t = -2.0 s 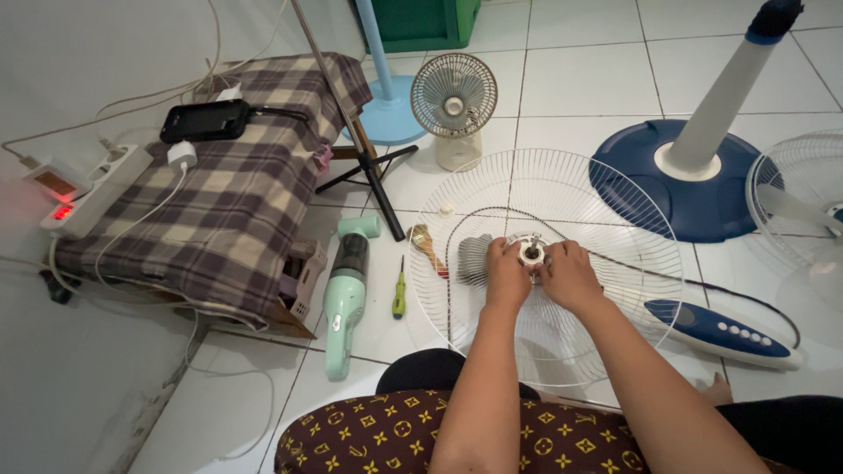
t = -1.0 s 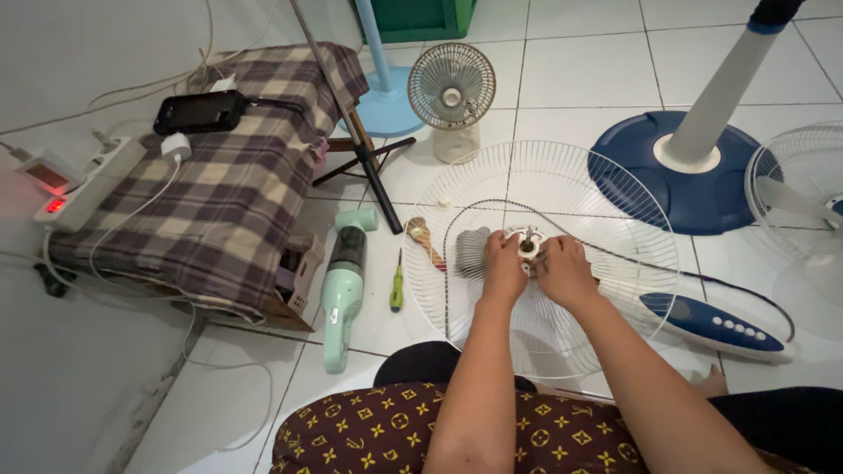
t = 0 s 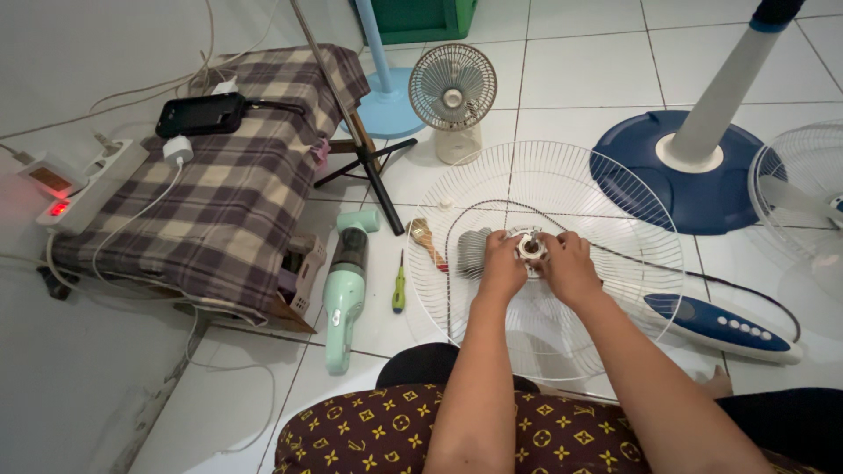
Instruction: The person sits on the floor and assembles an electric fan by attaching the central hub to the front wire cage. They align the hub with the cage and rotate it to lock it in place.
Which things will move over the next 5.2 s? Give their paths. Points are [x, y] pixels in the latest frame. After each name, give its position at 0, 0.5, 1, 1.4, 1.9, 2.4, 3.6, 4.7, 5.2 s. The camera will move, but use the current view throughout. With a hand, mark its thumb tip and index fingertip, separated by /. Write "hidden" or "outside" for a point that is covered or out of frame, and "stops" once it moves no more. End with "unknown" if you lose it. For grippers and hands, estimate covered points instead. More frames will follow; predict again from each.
left hand: [519, 259]/[520, 237] [525, 259]/[521, 235] [541, 244]/[538, 229] [543, 238]/[542, 231] [541, 237]/[540, 232] [543, 239]/[541, 233] stops

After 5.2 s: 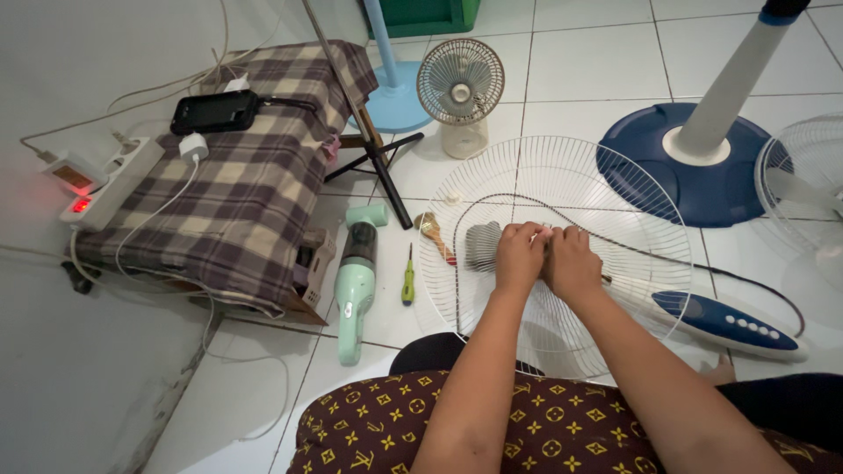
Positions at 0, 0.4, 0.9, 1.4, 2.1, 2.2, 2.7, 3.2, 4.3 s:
left hand: [545, 233]/[543, 231] [545, 233]/[542, 231] [549, 233]/[542, 231] [549, 236]/[539, 229] [543, 238]/[539, 234] [542, 238]/[539, 233] [545, 243]/[538, 230] [542, 249]/[529, 232] [537, 248]/[523, 238]

